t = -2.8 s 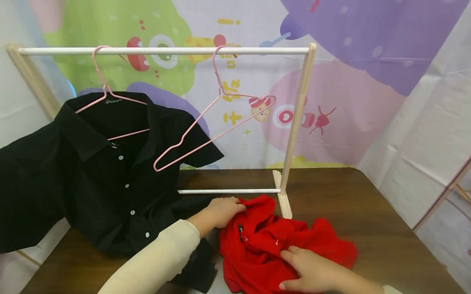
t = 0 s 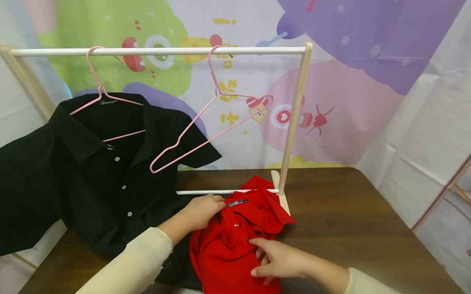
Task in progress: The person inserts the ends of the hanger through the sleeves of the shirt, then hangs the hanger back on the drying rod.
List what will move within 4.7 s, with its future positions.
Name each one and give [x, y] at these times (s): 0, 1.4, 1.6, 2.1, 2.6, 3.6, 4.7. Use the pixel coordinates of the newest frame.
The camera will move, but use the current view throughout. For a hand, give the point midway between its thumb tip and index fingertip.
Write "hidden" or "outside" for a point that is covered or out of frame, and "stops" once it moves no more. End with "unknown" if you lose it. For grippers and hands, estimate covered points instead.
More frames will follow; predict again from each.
red short-sleeved shirt: [237, 237] [235, 239] [235, 231] [238, 219] [237, 202] [234, 233] [234, 232]
left hand: [218, 209] [203, 195] [201, 184] [207, 161] [197, 131] [209, 183] [207, 178]
right hand: [247, 252] [282, 196] [288, 185] [309, 158] [315, 140] [279, 183] [279, 189]

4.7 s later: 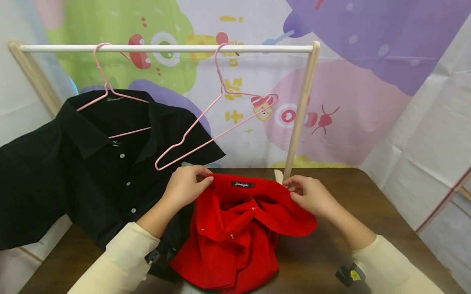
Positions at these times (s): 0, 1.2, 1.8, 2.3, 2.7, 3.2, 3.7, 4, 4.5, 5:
left hand: [211, 176] [210, 181] [204, 162] [191, 132] [191, 133] [186, 130] [186, 124] [190, 128] [200, 126] [197, 125]
right hand: [283, 188] [276, 195] [276, 190] [277, 189] [277, 190] [278, 192] [277, 193] [277, 193] stops

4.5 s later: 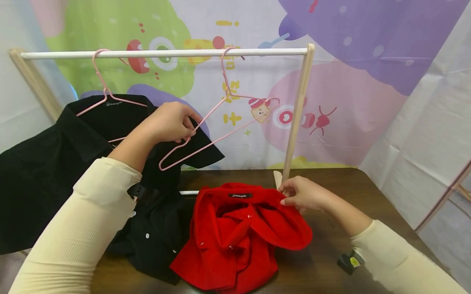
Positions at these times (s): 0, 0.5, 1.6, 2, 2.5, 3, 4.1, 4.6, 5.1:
red short-sleeved shirt: [238, 237] [238, 237] [238, 237] [238, 237] [239, 236] [239, 235] [234, 232] [236, 227] [238, 217]
pink wire hanger: [223, 114] [227, 114] [205, 122] [198, 148] [193, 173] [213, 193] [242, 183] [233, 175] [223, 164]
left hand: [198, 129] [195, 128] [166, 137] [158, 163] [146, 183] [167, 193] [201, 195] [195, 189] [185, 179]
right hand: [276, 197] [276, 198] [277, 200] [278, 197] [281, 190] [280, 184] [251, 178] [239, 170] [280, 153]

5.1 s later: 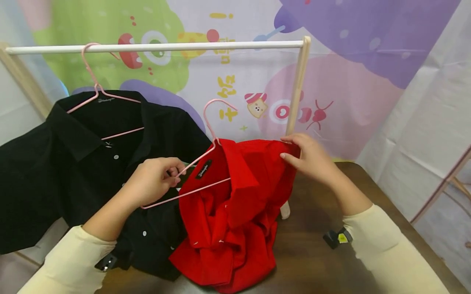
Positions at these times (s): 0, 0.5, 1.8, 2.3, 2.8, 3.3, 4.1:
red short-sleeved shirt: [235, 212] [243, 205] [245, 220] [245, 222] [246, 224] [246, 224] [242, 224]
pink wire hanger: [219, 160] [217, 155] [265, 173] [267, 172] [272, 174] [276, 174] [277, 178]
left hand: [181, 175] [182, 171] [225, 181] [226, 181] [201, 181] [211, 200] [186, 189]
right hand: [277, 148] [299, 139] [266, 163] [269, 166] [275, 169] [279, 169] [279, 173]

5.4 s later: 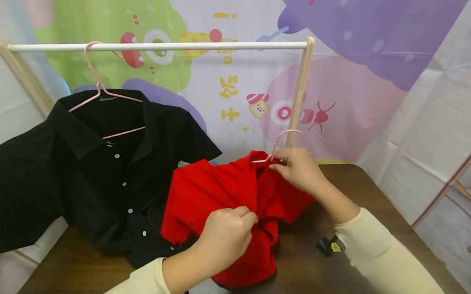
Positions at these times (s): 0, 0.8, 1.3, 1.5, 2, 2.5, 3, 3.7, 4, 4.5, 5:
pink wire hanger: [263, 171] [279, 161] [273, 168] [272, 168] [268, 160] [261, 156] [254, 160] [249, 154] [245, 152] [243, 156] [241, 153]
left hand: [249, 219] [195, 151] [218, 156] [223, 161] [220, 154] [214, 153] [217, 156] [214, 152] [211, 154] [207, 159] [203, 155]
right hand: [267, 165] [283, 156] [276, 161] [276, 160] [274, 153] [279, 151] [272, 154] [279, 151] [276, 148] stops

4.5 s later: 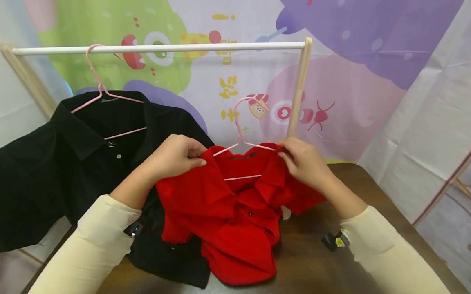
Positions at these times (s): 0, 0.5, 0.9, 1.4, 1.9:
pink wire hanger: [242, 156] [240, 153] [239, 162] [236, 161] [221, 159]
left hand: [206, 159] [203, 154] [205, 163] [200, 162] [187, 163]
right hand: [274, 150] [273, 151] [273, 156] [272, 155] [288, 155]

